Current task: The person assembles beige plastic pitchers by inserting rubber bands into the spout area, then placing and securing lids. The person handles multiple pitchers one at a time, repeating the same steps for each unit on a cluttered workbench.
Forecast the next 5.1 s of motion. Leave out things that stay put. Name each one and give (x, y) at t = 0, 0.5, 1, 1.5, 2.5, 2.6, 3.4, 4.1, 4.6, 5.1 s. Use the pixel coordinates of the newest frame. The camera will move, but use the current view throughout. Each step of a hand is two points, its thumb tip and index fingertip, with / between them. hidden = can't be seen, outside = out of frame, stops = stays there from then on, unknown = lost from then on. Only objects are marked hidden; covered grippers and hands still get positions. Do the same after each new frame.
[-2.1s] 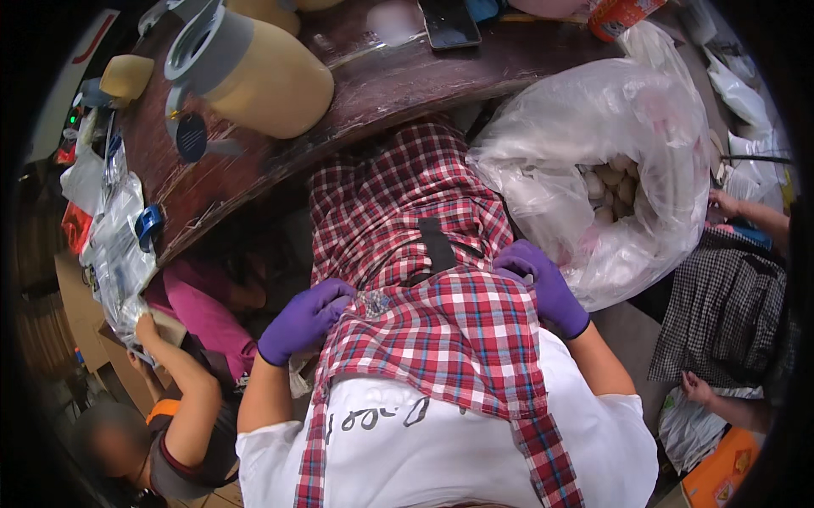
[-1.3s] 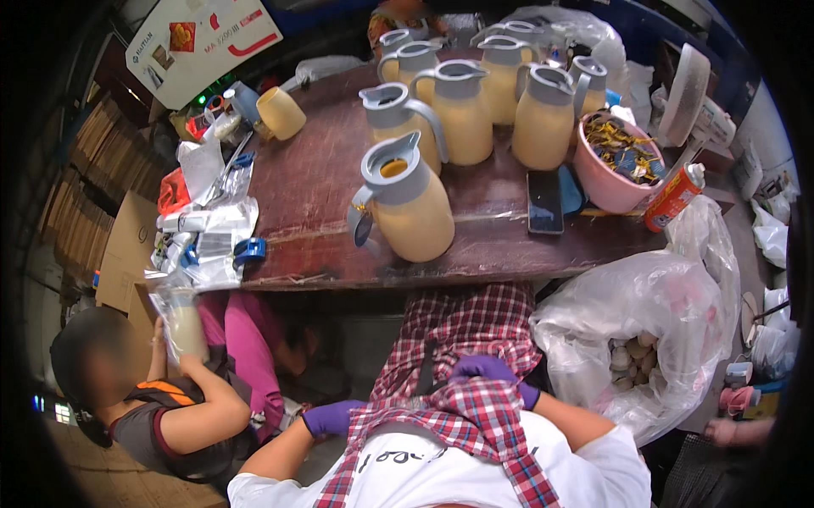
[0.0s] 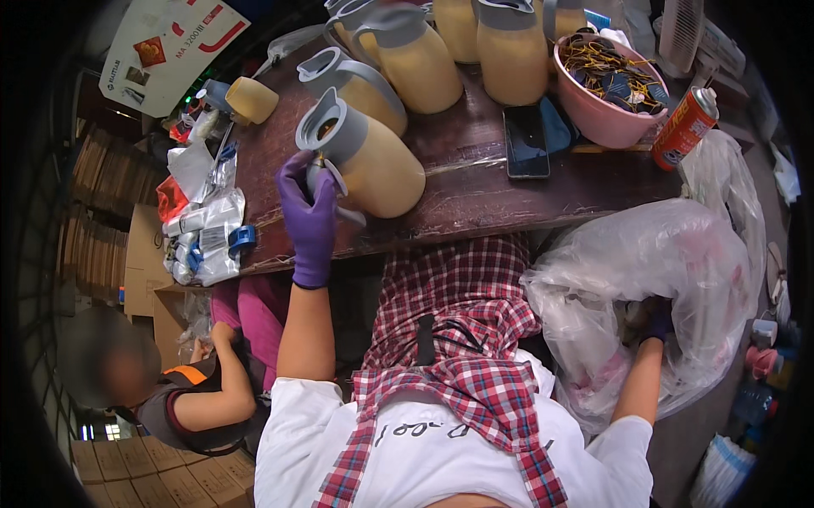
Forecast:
beige pitcher with gray handle: (366, 159) (390, 149) (465, 306) (457, 311) (435, 278) (440, 277) (405, 224) (248, 162) (209, 321) (209, 321)
beige pitcher with gray handle: (362, 91) (362, 91) (362, 91) (362, 91) (362, 91) (362, 91) (362, 91) (362, 91) (356, 125) (366, 162)
beige lid with gray lever: hidden hidden (466, 313) (354, 314) (458, 259) (468, 261) (335, 193) (199, 145) stops
left hand: (327, 174)/(303, 152) (346, 207)/(334, 196) (403, 288)/(403, 264) (397, 267)/(410, 258) (418, 326)/(402, 297) (426, 328)/(410, 298) (324, 279)/(316, 265) (270, 156)/(241, 149) (344, 118)/(333, 117) (352, 226)/(347, 207)
right hand: (652, 308)/(658, 293) (652, 301)/(659, 294) (579, 311)/(552, 240) (504, 299)/(472, 262) (506, 239)/(487, 216) (507, 236)/(492, 214) (472, 166)/(468, 149) (481, 280)/(471, 273) (581, 185)/(573, 165) (628, 56)/(634, 47)

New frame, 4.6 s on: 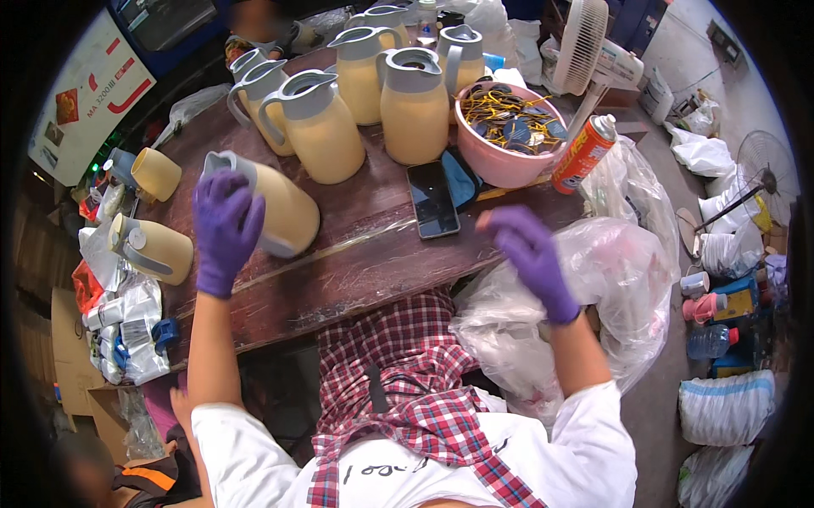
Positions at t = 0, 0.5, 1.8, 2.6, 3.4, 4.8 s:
beige pitcher with gray handle: (270, 206) (284, 245) (284, 245) (284, 245) (284, 245) (372, 380)
round tag with gold elastic band: hidden (520, 95) (362, 314) (244, 249) hidden (382, 332)
left hand: (260, 201)/(249, 201) (296, 324)/(291, 309) (343, 322)/(332, 297) (229, 275)/(217, 239) (214, 305)/(203, 288) (337, 342)/(349, 339)
right hand: (497, 239)/(487, 222) (532, 103)/(537, 93) (363, 306)/(349, 302) (246, 246)/(244, 234) (402, 367)/(382, 356) (447, 371)/(428, 300)

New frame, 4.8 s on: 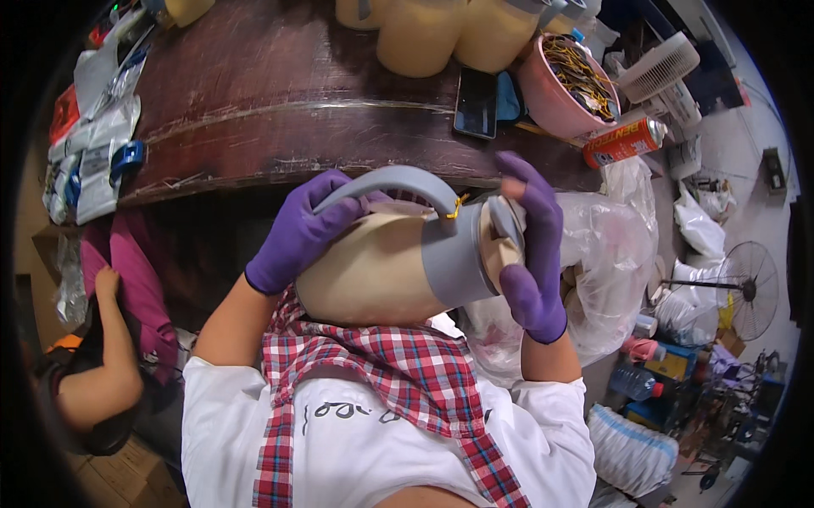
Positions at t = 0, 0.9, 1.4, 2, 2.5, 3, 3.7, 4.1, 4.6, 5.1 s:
beige pitcher with gray handle: (388, 260) (327, 244) (308, 271) (143, 91) (54, 266) stops
beige pitcher with gray handle: (420, 36) (420, 36) (420, 36) (420, 36) (420, 36) (392, 10) (380, 263) (392, 269) (383, 267) (389, 221)
beige lid with gray lever: (501, 244) (380, 216) (382, 255) (118, 51) (73, 87) hidden hidden hidden hidden hidden
beige lid with gray lever: hidden hidden hidden hidden hidden hidden (490, 231) (482, 246) (488, 259) (498, 210)
round tag with gold elastic band: (413, 207) (396, 234) (385, 250) hidden hidden hidden hidden hidden hidden hidden
left hand: (358, 196)/(362, 203) (322, 228)/(310, 202) (305, 239)/(296, 227) (127, 141)/(124, 133) (237, 49)/(201, 26) (314, 16)/(316, 8) (355, 204)/(356, 197) (362, 212)/(368, 211) (387, 192)/(385, 194) (380, 198)/(362, 174)
right hand: (490, 279)/(509, 186) (433, 208)/(427, 157) (426, 240)/(390, 204) (413, 200)/(398, 186) (587, 311)/(587, 302) (530, 287)/(543, 275) (487, 285)/(521, 244) (477, 268)/(453, 184) (472, 275)/(446, 205) (513, 195)/(487, 150)

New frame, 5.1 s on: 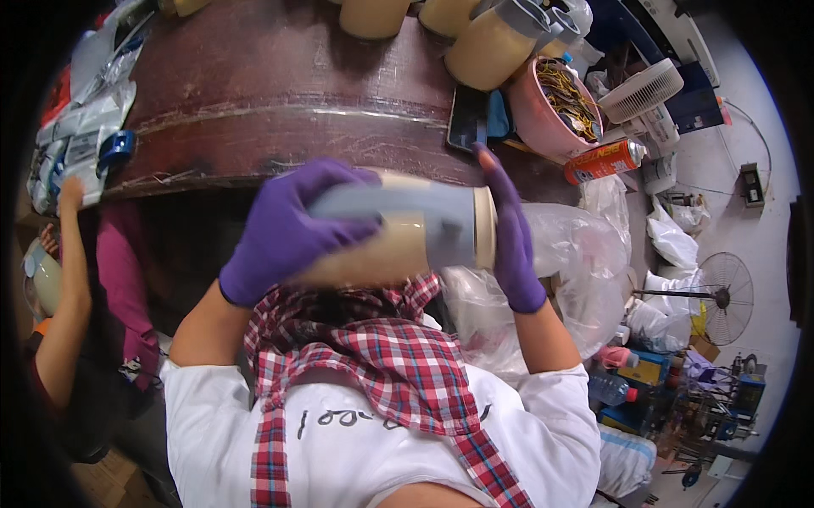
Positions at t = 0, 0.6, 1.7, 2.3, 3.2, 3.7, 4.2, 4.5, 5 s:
beige pitcher with gray handle: (382, 235) (395, 266) (383, 269) (414, 148) (350, 76) stops
beige lid with gray lever: (483, 229) (508, 254) (481, 254) (501, 76) (375, 4) stops
round tag with gold elastic band: hidden hidden hidden hidden hidden (585, 90) (391, 168) (392, 165) (352, 56)
left hand: (379, 218)/(362, 193) (367, 193)/(370, 200) (331, 210)/(346, 193) (354, 214)/(342, 150) (362, 251)/(373, 233) (375, 247)/(386, 229) (377, 190)/(384, 174) (297, 182)/(311, 178) (304, 62)/(323, 24)
right hand: (500, 219)/(479, 174) (511, 248)/(474, 211) (493, 230)/(459, 208) (584, 132)/(582, 121) (575, 114)/(574, 113) (596, 91)/(597, 89) (413, 163)/(410, 156) (410, 159)/(409, 158) (383, 45)/(393, 34)

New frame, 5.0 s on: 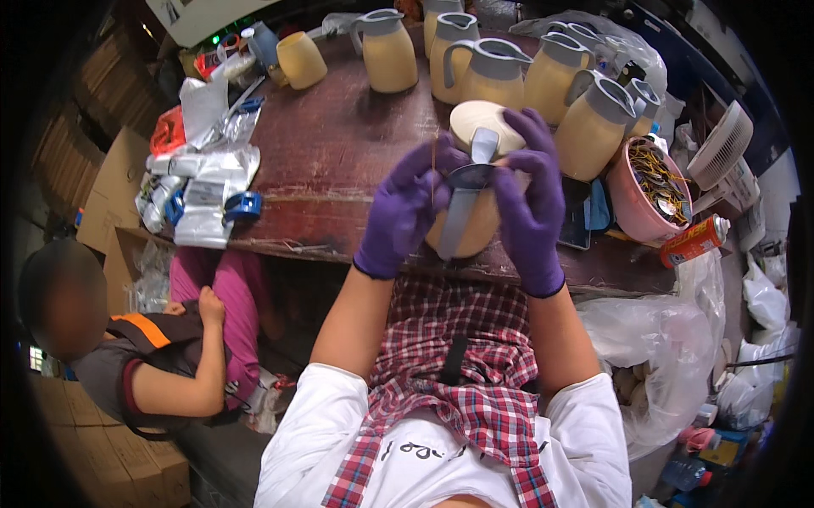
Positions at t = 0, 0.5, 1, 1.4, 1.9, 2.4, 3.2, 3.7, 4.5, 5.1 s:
beige pitcher with gray handle: (468, 197) (468, 197) (456, 187) (375, 151) (280, 123) (280, 123) (280, 123) (280, 123) hidden hidden
beige pitcher with gray handle: (491, 79) (491, 79) (491, 79) (491, 79) (483, 102) (417, 172) (490, 349) (505, 352) (495, 347) (506, 348)
beige lid with gray lever: (486, 126) (486, 126) (470, 118) (359, 98) (287, 80) (287, 80) (287, 80) hidden hidden hidden
beige lid with gray lever: hidden hidden hidden hidden hidden hidden hidden (629, 360) (569, 336) (580, 344)
round tag with gold elastic band: (473, 175) (427, 173) hidden hidden hidden hidden hidden hidden hidden hidden
left hand: (433, 176)/(444, 139) (427, 187)/(437, 157) (405, 129)/(413, 119) (394, 175)/(383, 126) (440, 72)/(442, 63) (376, 208)/(372, 190) (468, 297)/(471, 291) (494, 296)/(499, 296) (496, 294)/(498, 295) (519, 304)/(514, 303)
right hand: (498, 169)/(505, 159) (456, 177)/(463, 162) (470, 181)/(462, 153) (430, 186)/(435, 157) (522, 372)/(514, 353) (580, 373)/(590, 365) (568, 366)/(584, 354) (629, 378)/(650, 349) (570, 364)/(565, 310) (580, 335)/(583, 290)

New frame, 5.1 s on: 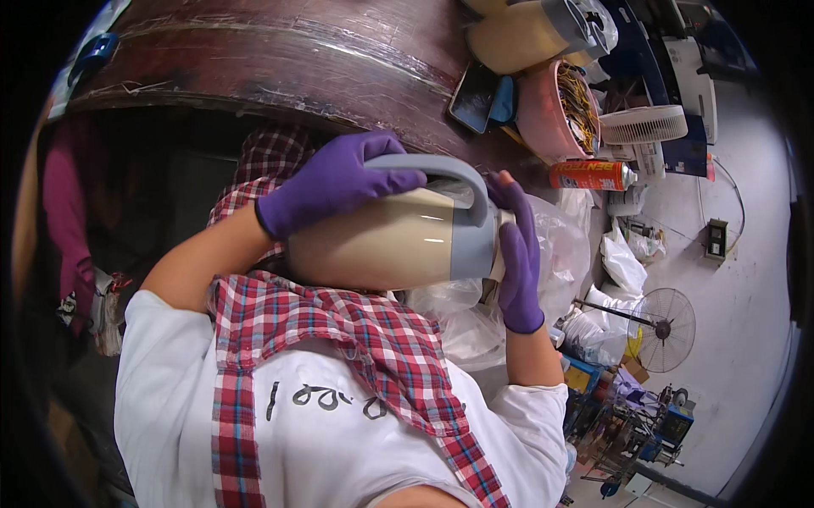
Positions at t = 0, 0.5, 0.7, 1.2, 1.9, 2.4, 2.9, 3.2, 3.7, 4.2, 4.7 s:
beige pitcher with gray handle: (388, 235) (388, 242) (387, 233) (359, 152) (410, 164) (392, 5) (371, 6) stops
beige lid with gray lever: (501, 245) (506, 255) (499, 251) (503, 223) (508, 186) outside outside stops
round tag with gold elastic band: hidden hidden hidden hidden hidden hidden (592, 126) (377, 147) (378, 96) outside outside
left hand: (418, 177)/(406, 176) (418, 181)/(409, 180) (421, 181)/(408, 173) (416, 248)/(426, 215) (404, 223)/(412, 177) (327, 82)/(323, 55) (345, 161)/(353, 137) (359, 127)/(371, 117) (270, 89)/(290, 84) outside outside
right hand: (497, 234)/(503, 180) (486, 264)/(504, 201) (494, 242)/(511, 182) (452, 208)/(454, 173) (516, 155)/(495, 137) (594, 159)/(593, 147) (599, 133)/(605, 117) (398, 142)/(404, 108) (392, 102)/(384, 100) (423, 7)/outside outside

